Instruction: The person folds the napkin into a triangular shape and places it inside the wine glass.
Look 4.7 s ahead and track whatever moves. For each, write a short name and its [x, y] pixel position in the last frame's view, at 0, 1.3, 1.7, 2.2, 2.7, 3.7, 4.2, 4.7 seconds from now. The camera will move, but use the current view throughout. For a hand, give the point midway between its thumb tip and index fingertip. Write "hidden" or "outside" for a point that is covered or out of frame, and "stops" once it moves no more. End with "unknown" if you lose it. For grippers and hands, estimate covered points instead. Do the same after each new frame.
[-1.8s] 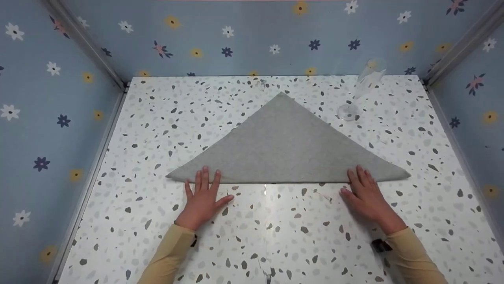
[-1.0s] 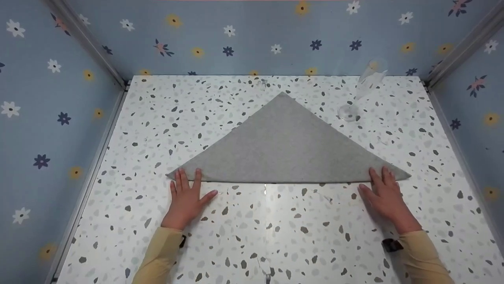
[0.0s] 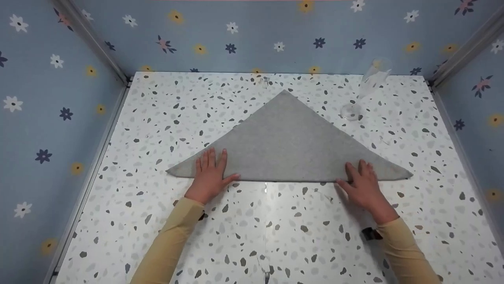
gray cloth napkin: [287, 147] [287, 147] [286, 146] [285, 145] [284, 141] [281, 137] stops
left hand: [226, 159] [263, 137] unknown
right hand: [338, 168] [281, 160] [280, 160] [279, 158] [279, 154] [267, 156] [257, 156] [260, 159]

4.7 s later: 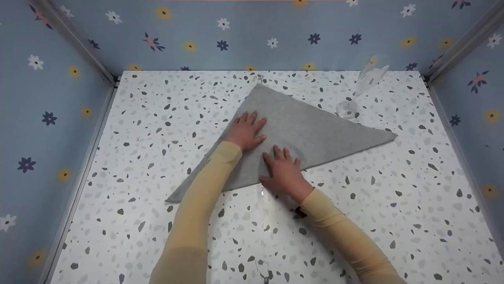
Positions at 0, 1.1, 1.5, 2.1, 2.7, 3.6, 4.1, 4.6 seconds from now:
gray cloth napkin: [276, 137] [266, 138] stops
left hand: [260, 124] [246, 130] [244, 122] [243, 118] [239, 119] [234, 127] [243, 119] unknown
right hand: [256, 161] [266, 158] [258, 162] [245, 165] [252, 165] [259, 169] [254, 180] [258, 182]

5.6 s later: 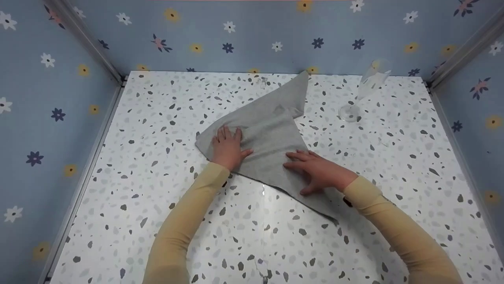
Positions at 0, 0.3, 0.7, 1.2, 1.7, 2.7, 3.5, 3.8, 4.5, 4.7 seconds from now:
gray cloth napkin: [266, 143] [266, 143] [265, 143] [265, 143] [265, 144] [263, 150] [264, 149] [265, 150] [271, 156] [274, 156]
left hand: [241, 135] [240, 133] [249, 116] [251, 118] [250, 119] [234, 134] [237, 127] [237, 128] [235, 146] [237, 151]
right hand: [286, 176] [287, 174] [270, 165] [267, 167] [270, 168] [290, 170] [284, 168] [286, 167] [306, 165] [310, 162]

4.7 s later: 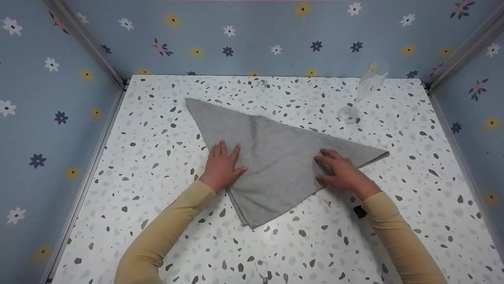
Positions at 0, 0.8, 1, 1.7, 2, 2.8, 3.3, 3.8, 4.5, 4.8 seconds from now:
left hand: [237, 153] [224, 143] [226, 144] [232, 150] unknown
right hand: [310, 163] [319, 161] [322, 160] [326, 154] [329, 150] unknown

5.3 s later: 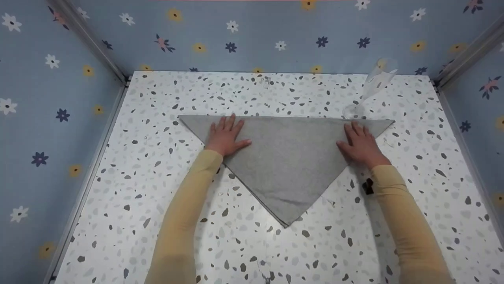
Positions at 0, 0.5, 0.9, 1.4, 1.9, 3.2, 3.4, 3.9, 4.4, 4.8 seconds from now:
left hand: [241, 127] [201, 128] [213, 145] [213, 143] [214, 146] [227, 154] unknown
right hand: [337, 129] [353, 132] [340, 148] unknown

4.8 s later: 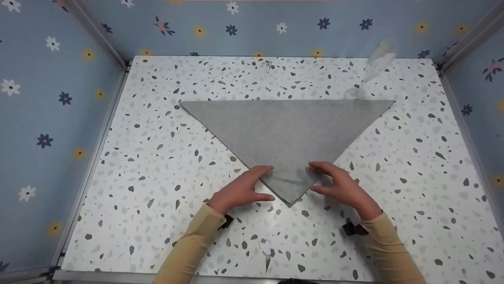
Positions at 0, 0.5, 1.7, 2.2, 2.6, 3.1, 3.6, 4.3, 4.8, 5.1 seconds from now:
left hand: [268, 179] [278, 190] [281, 191] [280, 189] [281, 189] [281, 187] [283, 183] [281, 176] stops
right hand: [305, 173] [293, 182] [291, 185] [289, 185] [287, 184] [288, 186] [288, 181] [293, 183] [290, 181] [289, 183]

